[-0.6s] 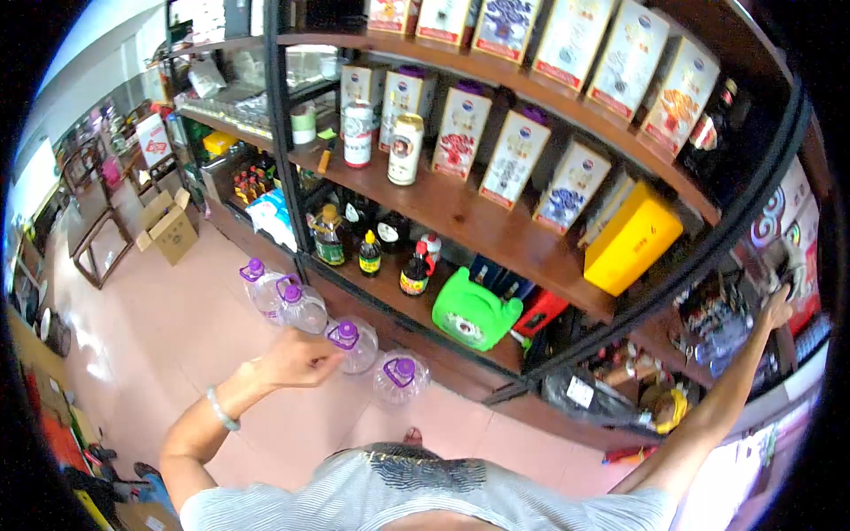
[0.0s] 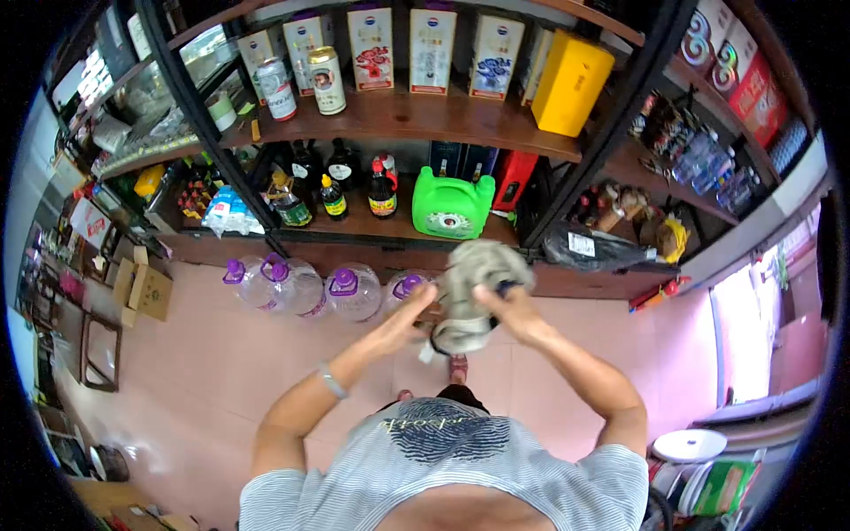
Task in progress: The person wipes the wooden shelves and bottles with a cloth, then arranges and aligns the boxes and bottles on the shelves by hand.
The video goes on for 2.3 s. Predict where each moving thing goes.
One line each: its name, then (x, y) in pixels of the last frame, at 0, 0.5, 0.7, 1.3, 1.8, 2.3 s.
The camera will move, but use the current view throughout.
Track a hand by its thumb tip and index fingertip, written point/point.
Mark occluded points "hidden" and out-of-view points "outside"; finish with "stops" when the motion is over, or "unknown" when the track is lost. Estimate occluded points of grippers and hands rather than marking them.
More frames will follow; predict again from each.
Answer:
beige checked cloth: (474, 292) (530, 303) (564, 301) (527, 309) (592, 271) (596, 319)
left hand: (429, 290)/(440, 294) (419, 321)/(427, 324) (451, 329)/(449, 330) (487, 296)/(513, 299) (598, 249)/(595, 221) (577, 76)/(542, 44)
right hand: (474, 292)/(484, 302) (631, 262)/(628, 254) (647, 253)/(638, 253) (553, 349)/(540, 332) (607, 250)/(581, 243) (623, 314)/(613, 301)

